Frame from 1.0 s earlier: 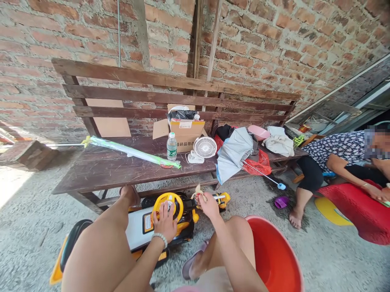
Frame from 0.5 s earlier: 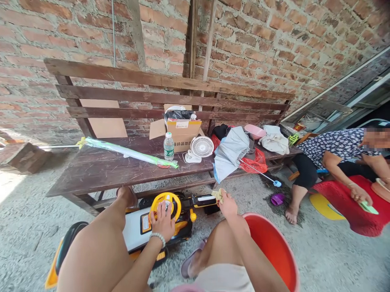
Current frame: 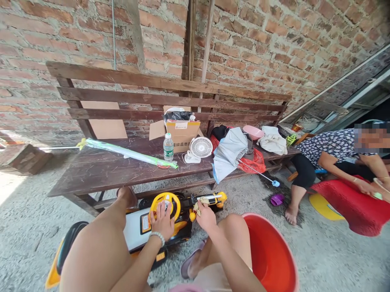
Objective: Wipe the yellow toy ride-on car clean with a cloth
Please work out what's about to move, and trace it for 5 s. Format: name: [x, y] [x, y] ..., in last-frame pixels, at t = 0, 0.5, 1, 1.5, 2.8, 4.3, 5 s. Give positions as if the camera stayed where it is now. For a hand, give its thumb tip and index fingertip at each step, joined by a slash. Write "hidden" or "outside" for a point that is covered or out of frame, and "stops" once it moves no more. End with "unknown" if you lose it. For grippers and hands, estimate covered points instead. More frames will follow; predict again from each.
yellowish-beige cleaning cloth: [198, 207] [193, 212] [192, 212] [191, 216] [216, 201] [215, 203] [220, 196]
left hand: [171, 218]/[170, 203] [171, 220]/[170, 204] [164, 222]/[170, 204] [163, 221]/[170, 207] [171, 219]/[168, 204] stops
right hand: [197, 214]/[197, 201] [192, 220]/[186, 213] [187, 223]/[187, 213] [187, 226]/[185, 218] [216, 203]/[213, 201] [215, 206]/[214, 204] [209, 206]/[209, 205]

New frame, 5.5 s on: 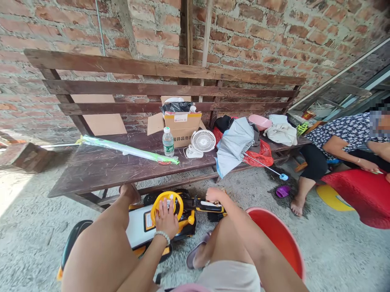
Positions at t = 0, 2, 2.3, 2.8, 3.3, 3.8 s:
yellowish-beige cleaning cloth: [219, 191] [195, 194] [192, 194] [229, 197] [211, 196] [196, 189]
right hand: [210, 199]/[209, 198] [199, 197]/[198, 196] [196, 197]/[194, 194] [235, 200]/[232, 196] [217, 199]/[215, 196] [199, 192]/[198, 187]

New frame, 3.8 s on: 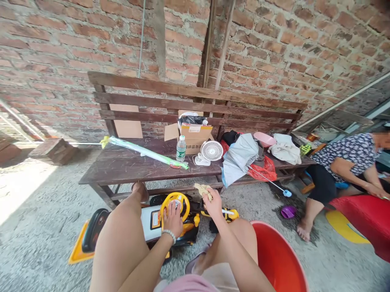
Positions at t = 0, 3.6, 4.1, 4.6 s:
yellowish-beige cleaning cloth: [203, 191] [182, 195] [176, 220] [177, 202]
left hand: [179, 218]/[179, 203] [170, 210]/[169, 214] unknown
right hand: [205, 195]/[204, 191] [185, 199]/[183, 200] [178, 227]/[176, 226] [180, 207]/[177, 198]

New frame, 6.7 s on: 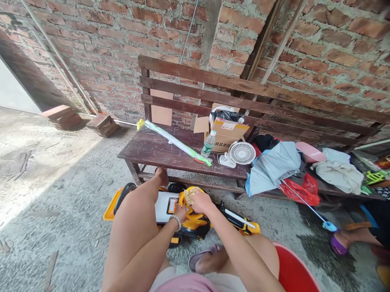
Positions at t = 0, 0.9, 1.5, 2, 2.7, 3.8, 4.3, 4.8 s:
yellowish-beige cleaning cloth: [191, 195] [192, 203] [192, 208] [202, 196] [230, 212] [229, 210] [235, 210] [229, 212]
left hand: [189, 201]/[183, 204] [190, 200]/[185, 200] [186, 202]/[185, 203] [188, 199]/[186, 201] [196, 212]/[200, 200] stops

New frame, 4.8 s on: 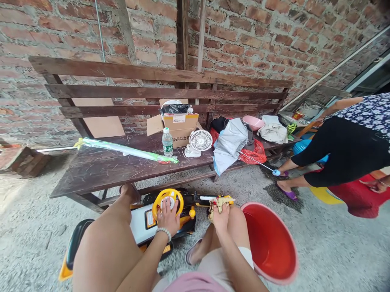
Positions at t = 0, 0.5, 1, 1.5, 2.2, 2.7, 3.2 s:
yellowish-beige cleaning cloth: [205, 199] [201, 202] [204, 202] [199, 193] [201, 206] [200, 216] [194, 219]

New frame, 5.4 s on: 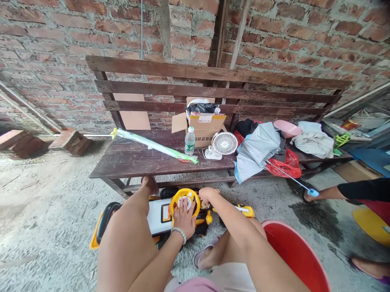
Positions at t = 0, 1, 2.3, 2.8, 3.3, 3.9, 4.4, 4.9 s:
yellowish-beige cleaning cloth: [205, 200] hidden hidden [220, 223] [223, 213] [226, 201] hidden hidden

